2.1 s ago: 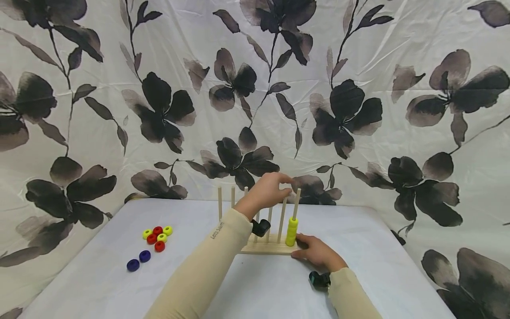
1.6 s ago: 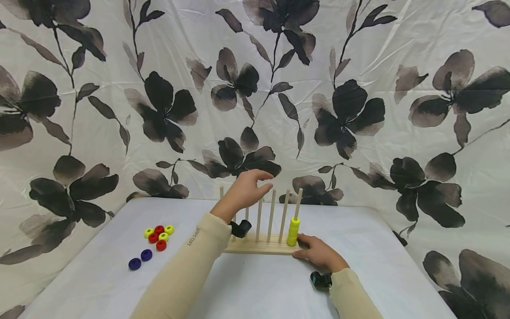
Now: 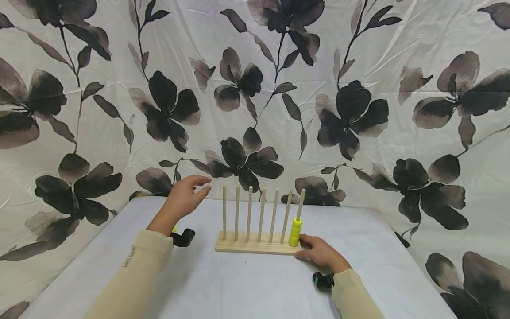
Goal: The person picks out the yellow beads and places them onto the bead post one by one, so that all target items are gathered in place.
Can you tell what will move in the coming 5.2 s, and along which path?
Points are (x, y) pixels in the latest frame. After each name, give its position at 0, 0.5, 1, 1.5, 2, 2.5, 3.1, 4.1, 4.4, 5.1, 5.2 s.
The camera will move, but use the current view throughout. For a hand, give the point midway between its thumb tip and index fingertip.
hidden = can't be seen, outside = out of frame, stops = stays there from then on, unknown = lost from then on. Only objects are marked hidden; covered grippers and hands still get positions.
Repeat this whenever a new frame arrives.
yellow bead: (167, 235) (167, 235) (167, 235) hidden hidden hidden hidden (177, 226) (179, 223) (186, 211) (188, 209)
left hand: (204, 184) (190, 196) (181, 210) (174, 220) (166, 228) (164, 233) (164, 235) (171, 226) (175, 222) (183, 210) (185, 208)

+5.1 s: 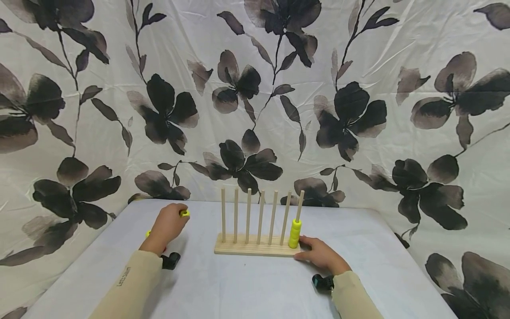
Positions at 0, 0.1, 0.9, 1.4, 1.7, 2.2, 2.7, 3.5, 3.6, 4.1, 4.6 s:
yellow bead: (185, 214) (186, 211) (195, 199) (203, 187) (208, 183) (219, 178) (233, 177) (253, 177) (255, 177) (268, 177) (281, 179)
left hand: (182, 212) (184, 211) (191, 197) (198, 185) (204, 181) (215, 176) (229, 175) (248, 176) (250, 176) (262, 177) (276, 178)

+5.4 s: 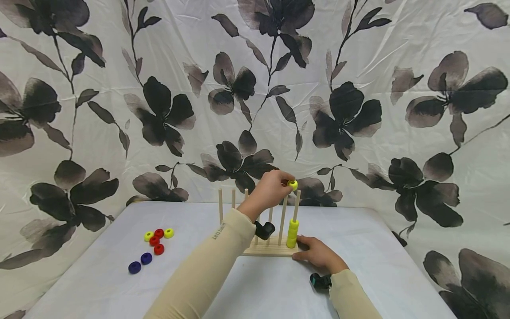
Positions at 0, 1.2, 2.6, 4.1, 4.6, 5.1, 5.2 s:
yellow bead: (292, 185) (299, 191) (295, 217) stops
left hand: (287, 184) (294, 191) (251, 182) (194, 196) (186, 205) (180, 215) (178, 217)

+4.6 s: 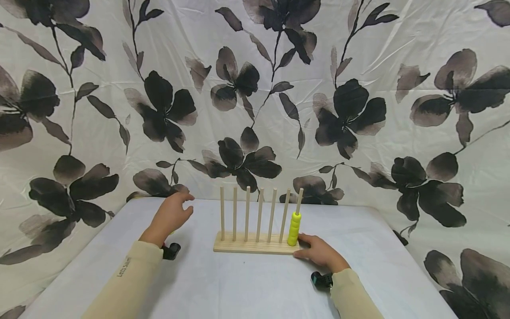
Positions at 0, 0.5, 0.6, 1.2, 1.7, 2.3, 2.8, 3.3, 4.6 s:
yellow bead: hidden hidden hidden hidden hidden hidden (176, 228) (182, 224) (198, 210)
left hand: (187, 202) (181, 212) (179, 214) (172, 224) (169, 228) (168, 228) (168, 227) (175, 224) (196, 208)

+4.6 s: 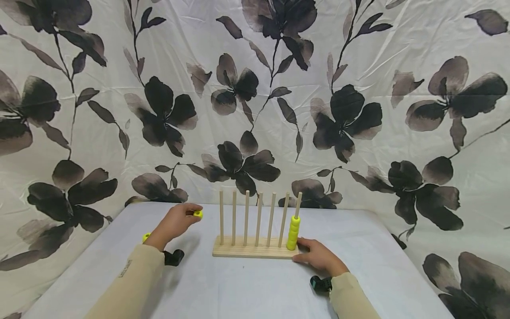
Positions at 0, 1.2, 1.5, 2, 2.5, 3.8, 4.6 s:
yellow bead: (198, 214) (205, 184) (210, 180) (225, 180) (244, 179) (289, 186) (299, 189)
left hand: (195, 212) (202, 181) (206, 179) (219, 178) (238, 178) (283, 186) (292, 189)

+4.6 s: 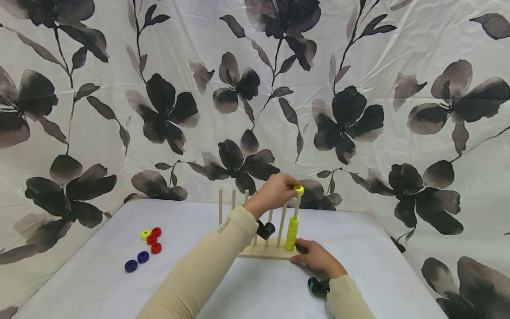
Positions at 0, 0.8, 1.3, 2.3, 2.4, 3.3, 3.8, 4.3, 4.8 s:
yellow bead: (299, 190) (300, 195) (296, 215) stops
left hand: (292, 189) (294, 194) (287, 192) (244, 187) (238, 186) (191, 197) (172, 205) (157, 215) (148, 224)

